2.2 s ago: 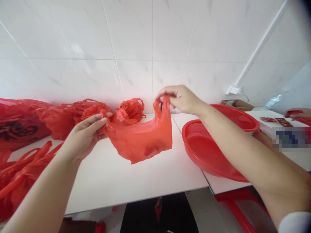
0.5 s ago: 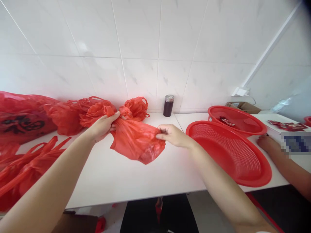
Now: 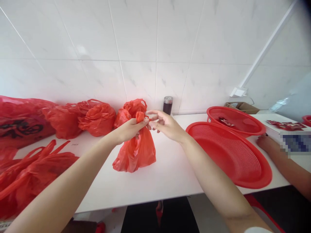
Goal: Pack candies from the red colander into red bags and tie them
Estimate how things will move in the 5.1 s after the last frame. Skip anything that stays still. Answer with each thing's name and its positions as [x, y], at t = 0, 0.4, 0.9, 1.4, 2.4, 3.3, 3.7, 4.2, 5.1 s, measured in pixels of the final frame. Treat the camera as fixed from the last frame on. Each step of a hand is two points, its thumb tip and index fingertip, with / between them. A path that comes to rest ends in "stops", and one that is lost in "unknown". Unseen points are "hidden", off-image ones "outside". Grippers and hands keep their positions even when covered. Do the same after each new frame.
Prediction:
red plastic bag with candies: [136, 150] [147, 150] [149, 149] [149, 157] [152, 156] [154, 155] [151, 153] [148, 153] [149, 156]
left hand: [151, 119]/[149, 130] [145, 124]/[145, 134] [138, 130]/[147, 125] [139, 140]/[144, 131] [140, 148]/[143, 147] [139, 162]/[143, 161] [135, 149]/[141, 145] [142, 143]/[143, 138] [140, 151]/[142, 143]
right hand: [151, 123]/[148, 117] [149, 135]/[146, 135] [147, 128]/[142, 125] [148, 129]/[145, 131] [163, 134]/[161, 135] [166, 136]/[165, 137] [161, 126]/[158, 130] [151, 139]/[151, 141] [151, 144]/[154, 142]

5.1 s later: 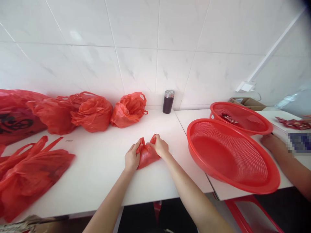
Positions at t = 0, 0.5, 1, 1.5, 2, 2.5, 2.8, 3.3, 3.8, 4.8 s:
red plastic bag with candies: [148, 155] [149, 158] [146, 155] [132, 147] [142, 169] [127, 159] [82, 167] [50, 175] [52, 180] [62, 159]
left hand: [138, 150]/[141, 140] [136, 153]/[139, 151] [128, 147]/[124, 140] [133, 129]/[134, 133] [138, 149]/[138, 151] [127, 141]/[129, 142] [88, 151]/[86, 152] [53, 163]/[36, 149] [72, 169]/[74, 155] [144, 157]/[150, 142]
right hand: [150, 142]/[154, 139] [162, 134]/[160, 130] [154, 131]/[152, 124] [158, 133]/[152, 135] [145, 160]/[140, 166] [141, 164]/[138, 161] [140, 173]/[139, 170] [139, 177]/[138, 174] [138, 179]/[137, 177] [215, 176]/[211, 172]

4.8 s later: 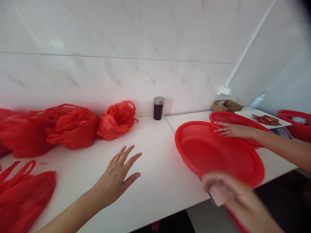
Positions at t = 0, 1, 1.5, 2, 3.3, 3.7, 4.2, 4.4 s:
red plastic bag: hidden hidden [115, 124] [110, 130] [139, 177] [147, 176] [136, 177] [135, 176]
red plastic bag: hidden hidden [119, 107] [89, 120] [115, 151] stops
bundle of crumpled red bags: [117, 120] [117, 120] [132, 126] hidden [129, 118] stops
left hand: [136, 175]/[141, 156] [126, 119]/[123, 121] [107, 106]/[106, 111] [82, 128]/[86, 124] [108, 184]/[106, 186] [129, 182]/[131, 175] [115, 192]/[114, 184] [121, 198]/[120, 189]

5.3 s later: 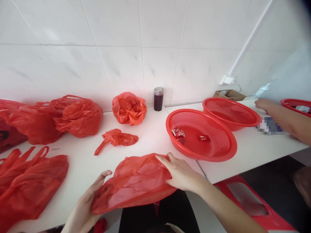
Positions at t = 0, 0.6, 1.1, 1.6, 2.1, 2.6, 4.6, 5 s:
red plastic bag: [136, 181] [149, 178] [150, 169] [151, 162] [157, 168] [153, 164] [128, 164] [142, 177]
handful of red wrapped candies: [178, 135] [178, 135] [176, 135] [182, 122] [153, 155] [155, 156] hidden hidden
left hand: [108, 183]/[110, 173] [123, 176]/[122, 158] unknown
right hand: [172, 180]/[156, 155] [181, 193]/[162, 165] [180, 144]/[172, 132] [181, 126]/[181, 124] [156, 161]/[157, 160] [177, 131]/[170, 124] [174, 119]/[168, 123] [148, 125]/[136, 132]

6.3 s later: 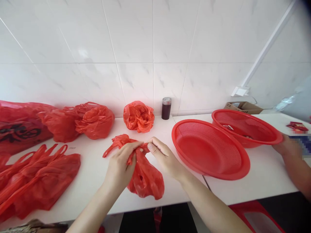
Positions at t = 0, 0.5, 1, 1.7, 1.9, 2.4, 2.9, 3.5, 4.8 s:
red plastic bag: [145, 176] [136, 168] [144, 172] [146, 166] [144, 168] [146, 167] [143, 172] [149, 165] [69, 175]
red plastic bag: [121, 142] [121, 142] [121, 142] [121, 142] [121, 142] [121, 142] [121, 142] [121, 142] [111, 143]
left hand: [135, 154]/[143, 146] [114, 157]/[122, 164] [133, 158]/[137, 155] [137, 152]/[138, 154] [129, 159]/[131, 165] [123, 164]/[124, 163] [153, 151]/[152, 144] [154, 148]/[150, 146] [111, 160]/[109, 150]
right hand: [148, 145]/[146, 153] [149, 145]/[149, 147] [151, 146]/[151, 148] [153, 145]/[155, 145] [157, 143]/[158, 144] [159, 141]/[159, 141] [137, 152]/[131, 147] outside [138, 152]/[135, 150]

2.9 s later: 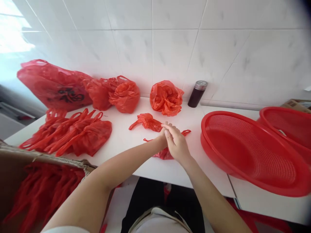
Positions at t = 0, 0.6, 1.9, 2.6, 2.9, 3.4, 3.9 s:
red plastic bag: [164, 151] [170, 147] [106, 135] stops
red plastic bag: [147, 122] [147, 122] [149, 120] [164, 130] [159, 149] [147, 153] [147, 161]
left hand: [178, 135]/[177, 128] [179, 132]/[174, 130] [139, 132]/[136, 123] [137, 115]/[143, 115] [156, 141]/[155, 139] [130, 134]/[128, 133] [162, 158]/[168, 156]
right hand: [167, 131]/[161, 125] outside/[104, 213] [164, 132]/[160, 130] [182, 143]/[178, 142] [159, 161]/[157, 156] [173, 159]/[175, 166] [176, 158]/[169, 159]

